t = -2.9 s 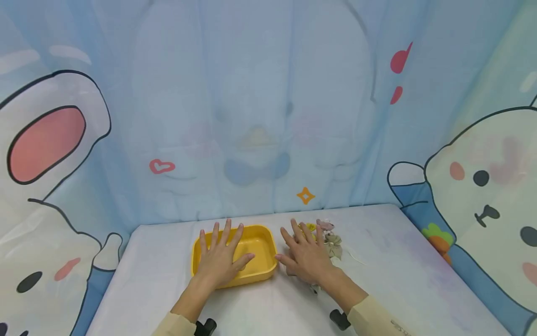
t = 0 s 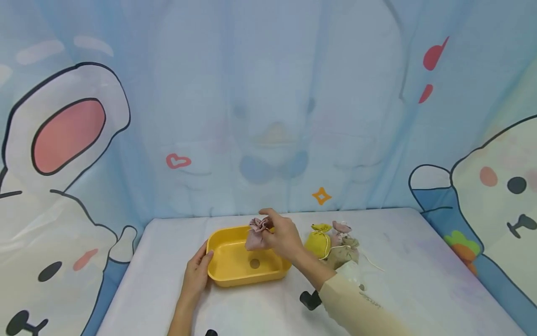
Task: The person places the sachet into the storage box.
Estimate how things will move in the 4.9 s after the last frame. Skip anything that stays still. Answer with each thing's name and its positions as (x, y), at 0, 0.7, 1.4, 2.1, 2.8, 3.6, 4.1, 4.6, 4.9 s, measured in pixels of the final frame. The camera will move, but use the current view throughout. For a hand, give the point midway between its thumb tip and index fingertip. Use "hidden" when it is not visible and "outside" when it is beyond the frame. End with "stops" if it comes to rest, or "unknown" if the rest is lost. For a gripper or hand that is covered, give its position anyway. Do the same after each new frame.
plain pink drawstring sachet: (256, 237) (228, 246) (219, 249) (220, 249) stops
yellow drawstring sachet: (317, 244) (317, 244) (317, 244) (317, 244) (317, 244) (317, 244) (317, 244) (317, 244) (330, 253)
right hand: (276, 222) (247, 234) (236, 234) (242, 226) (264, 219) (299, 215) (318, 217) (327, 226) (331, 225)

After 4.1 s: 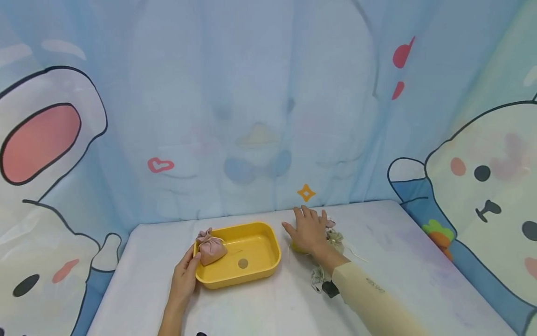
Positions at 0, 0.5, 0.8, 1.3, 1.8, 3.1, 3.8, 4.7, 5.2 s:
yellow drawstring sachet: (297, 246) (297, 246) (300, 244) (296, 235) (289, 217) (234, 235) (223, 251) (214, 264) (213, 266)
right hand: (304, 214) (313, 222) (317, 220) (317, 214) (311, 202) (256, 223) (243, 236) (234, 247) (230, 252)

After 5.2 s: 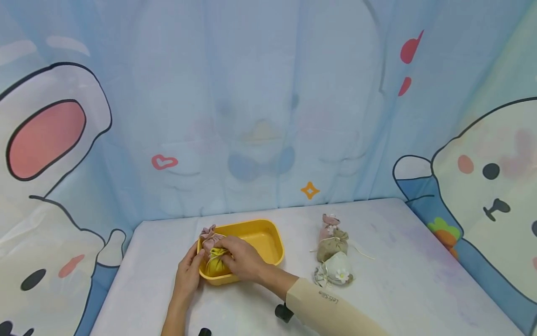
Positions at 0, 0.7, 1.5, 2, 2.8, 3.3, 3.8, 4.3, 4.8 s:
right hand: (234, 250) (239, 236) (271, 215) (290, 210) (312, 207) (326, 207) (340, 211) (339, 214) (338, 215)

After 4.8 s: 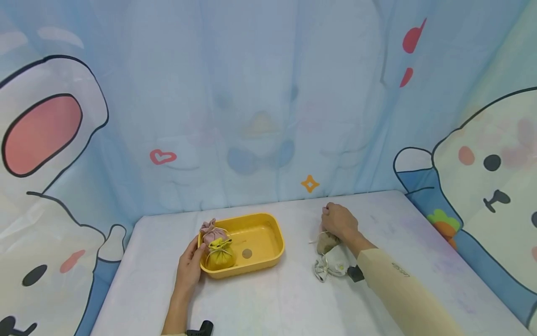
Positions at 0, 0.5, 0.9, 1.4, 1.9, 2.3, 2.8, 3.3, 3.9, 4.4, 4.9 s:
pink sachet with white flower: hidden (318, 221) (299, 206) (268, 211) (252, 221) (243, 229) (241, 231) (242, 232) (241, 232) (241, 232) (237, 234)
right hand: (338, 208) (332, 204) (319, 192) (289, 197) (271, 208) (261, 216) (260, 217) (261, 218) (257, 217) (257, 217) (252, 221)

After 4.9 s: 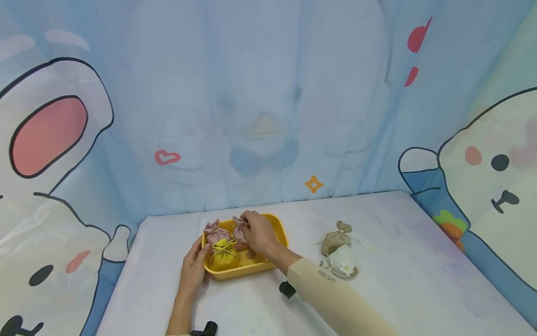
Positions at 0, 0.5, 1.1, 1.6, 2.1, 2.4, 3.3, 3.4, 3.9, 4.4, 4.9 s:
right hand: (255, 222) (259, 218) (273, 215) (285, 206) (294, 203) (300, 202) (320, 202) (324, 202) (339, 207) (343, 214) (346, 220)

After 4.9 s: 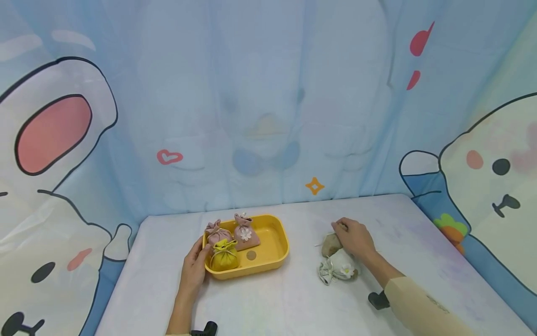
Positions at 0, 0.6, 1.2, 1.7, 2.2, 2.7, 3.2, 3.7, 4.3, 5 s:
tan drawstring sachet: (331, 245) (332, 245) (331, 239) (328, 217) (307, 216) (287, 217) (277, 221) (264, 224) (262, 228) (263, 230)
right hand: (347, 222) (349, 226) (350, 218) (351, 204) (330, 201) (312, 203) (298, 206) (285, 211) (284, 215) (283, 216)

